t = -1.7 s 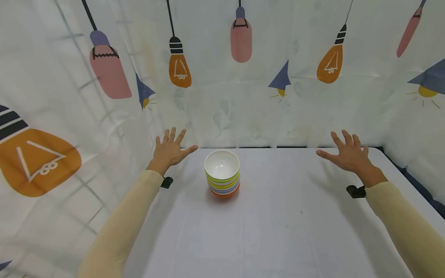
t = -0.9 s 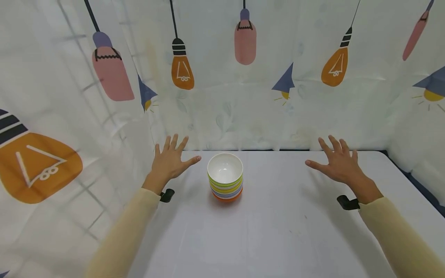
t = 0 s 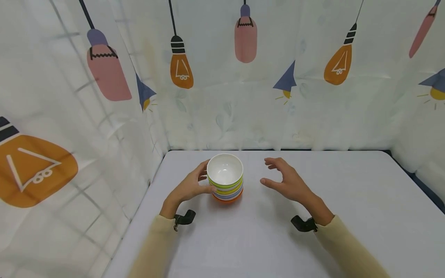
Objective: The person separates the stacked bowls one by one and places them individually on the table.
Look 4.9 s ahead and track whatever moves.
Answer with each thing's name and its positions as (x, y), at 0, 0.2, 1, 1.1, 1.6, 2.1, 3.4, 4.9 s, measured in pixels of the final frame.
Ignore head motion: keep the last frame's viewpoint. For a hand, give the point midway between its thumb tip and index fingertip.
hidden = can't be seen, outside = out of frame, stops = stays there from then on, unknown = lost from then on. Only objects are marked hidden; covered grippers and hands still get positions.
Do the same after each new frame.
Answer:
off-white bowl: (225, 169) (225, 169) (225, 169) (225, 169) (225, 169) (225, 169) (233, 161) (271, 147)
left hand: (209, 175) (214, 183) (217, 189) stops
right hand: (257, 171) (248, 172) (224, 172) (223, 172) (220, 171) (220, 171) (228, 163) (268, 148)

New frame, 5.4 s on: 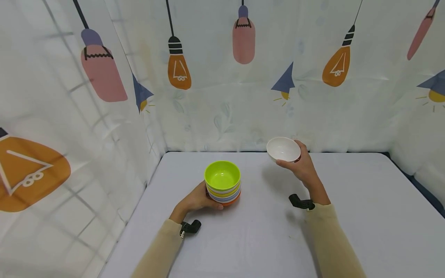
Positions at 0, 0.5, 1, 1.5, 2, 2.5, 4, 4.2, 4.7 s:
off-white bowl: (284, 150) (293, 157) (300, 162) (308, 162) (310, 162) (314, 160) hidden (317, 158) (318, 159)
right hand: (281, 151) (289, 158) (298, 163) (306, 163) (308, 162) (313, 161) unknown

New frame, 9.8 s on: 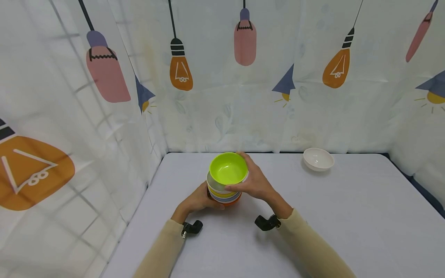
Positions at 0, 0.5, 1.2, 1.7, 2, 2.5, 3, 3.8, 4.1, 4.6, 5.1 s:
lime green bowl: (229, 169) (236, 163) (251, 153) (261, 151) (266, 151) (274, 152) (280, 156) (284, 160) stops
right hand: (223, 170) (231, 164) (246, 155) (257, 152) (262, 152) (271, 152) (276, 157) (280, 163) (281, 163) stops

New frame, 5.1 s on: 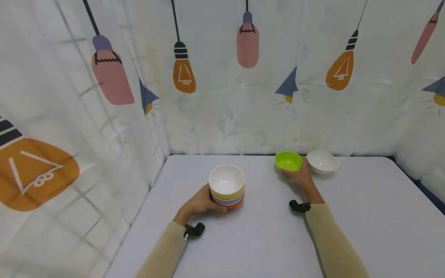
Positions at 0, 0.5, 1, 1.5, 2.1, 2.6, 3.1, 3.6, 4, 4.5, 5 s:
right hand: (287, 163) (287, 163) (287, 163) (290, 162) (279, 151) (256, 160) (238, 174) (229, 181) (224, 182) (222, 182) (220, 182)

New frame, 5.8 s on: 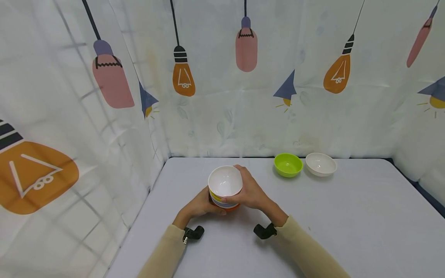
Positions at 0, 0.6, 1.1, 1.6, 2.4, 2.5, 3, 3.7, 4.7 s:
white bowl: (225, 181) (229, 176) (234, 171) (239, 167) (250, 162) (251, 162) (254, 165) (253, 172) (253, 171)
right hand: (219, 184) (224, 178) (228, 173) (233, 170) (245, 163) (245, 163) (249, 166) (248, 174) (248, 173)

